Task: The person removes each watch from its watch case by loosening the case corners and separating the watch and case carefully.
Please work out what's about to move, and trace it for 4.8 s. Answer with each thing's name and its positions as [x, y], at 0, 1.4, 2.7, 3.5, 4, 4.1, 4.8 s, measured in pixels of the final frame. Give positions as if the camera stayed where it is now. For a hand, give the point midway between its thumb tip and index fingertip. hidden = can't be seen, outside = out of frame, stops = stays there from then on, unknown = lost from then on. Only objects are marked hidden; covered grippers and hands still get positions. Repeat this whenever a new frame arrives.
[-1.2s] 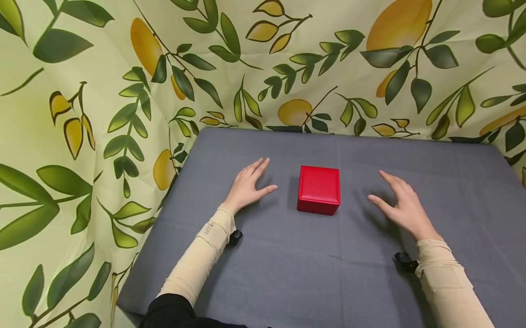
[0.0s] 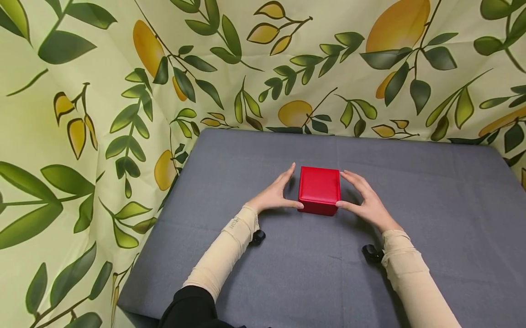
right hand: [343, 189] [334, 192] [333, 192] [333, 190] [334, 186] [334, 185] [335, 181]

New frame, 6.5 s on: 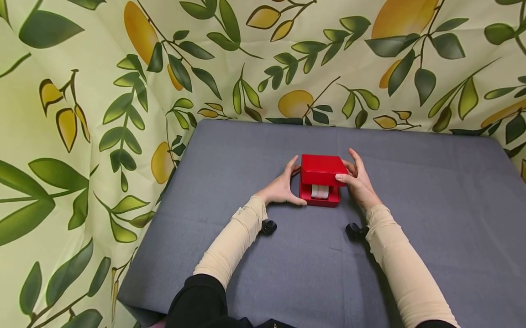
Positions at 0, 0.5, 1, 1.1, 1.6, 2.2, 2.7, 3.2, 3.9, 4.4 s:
red hinged watch box: [322, 180] [321, 179] [321, 177] [321, 175] [322, 171] stops
right hand: [348, 161] [347, 156] [346, 149] [341, 147] [355, 145] unknown

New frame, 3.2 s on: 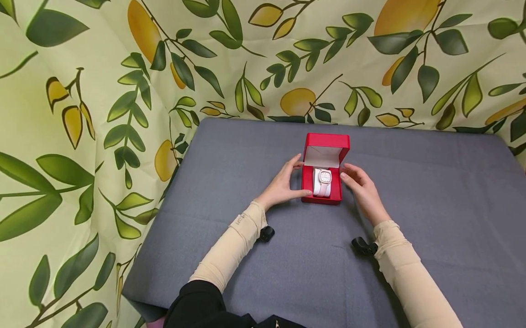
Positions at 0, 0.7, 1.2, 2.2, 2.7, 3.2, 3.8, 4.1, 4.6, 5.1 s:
left hand: [309, 174] [317, 181] [319, 180] [321, 182] stops
right hand: [347, 170] [339, 181] [333, 183] [332, 182] [332, 183] [334, 178] stops

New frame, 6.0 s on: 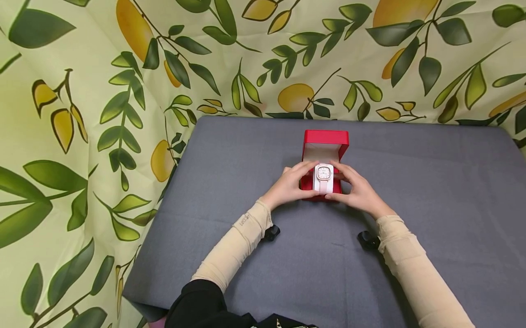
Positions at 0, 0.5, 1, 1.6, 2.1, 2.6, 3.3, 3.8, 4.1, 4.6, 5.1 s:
pink-strapped wristwatch: [324, 177] [324, 181] [327, 184] [330, 186] [331, 187] [331, 187] [330, 189] [328, 188] [327, 189] [331, 187] [341, 185]
left hand: [323, 179] [322, 182] [325, 187] [324, 188] [324, 188] [324, 188] [324, 189] [322, 189] [321, 191] [320, 189] [314, 185]
right hand: [332, 180] [333, 180] [327, 183] [328, 184] [329, 185] [330, 183] [332, 183] [328, 187] [327, 190] [330, 186] [346, 180]

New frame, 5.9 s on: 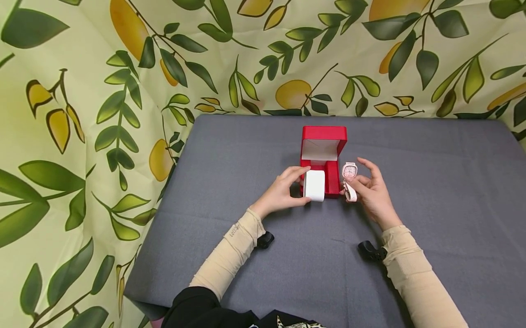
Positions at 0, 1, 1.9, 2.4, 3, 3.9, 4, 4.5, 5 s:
pink-strapped wristwatch: [350, 178] [365, 179] [370, 182] [369, 182] [370, 182] [370, 181] [370, 182] [371, 179] [372, 176]
white watch cushion: [315, 185] [314, 187] [316, 188] [316, 188] [315, 188] [316, 186] [316, 186] [321, 179] [325, 174]
left hand: [313, 185] [312, 186] [315, 187] [315, 188] [314, 187] [314, 185] [314, 185] [319, 178] [323, 173]
right hand: [357, 170] [368, 178] [373, 182] [373, 181] [373, 180] [378, 175] [377, 172] [344, 174] [335, 175]

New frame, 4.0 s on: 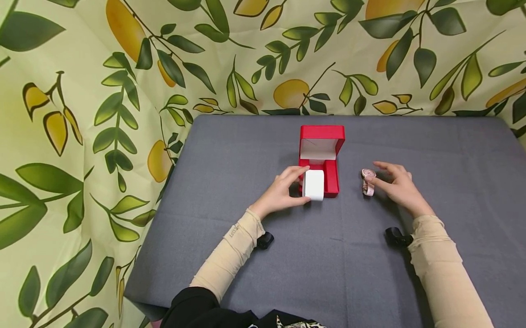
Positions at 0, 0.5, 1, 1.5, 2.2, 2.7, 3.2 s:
white watch cushion: [314, 185] [319, 178] [323, 173] [320, 174] [319, 173] [319, 177] [318, 179]
left hand: [313, 184] [317, 178] [321, 172] [319, 173] stops
right hand: [376, 171] [342, 174] [333, 175] [330, 175] stops

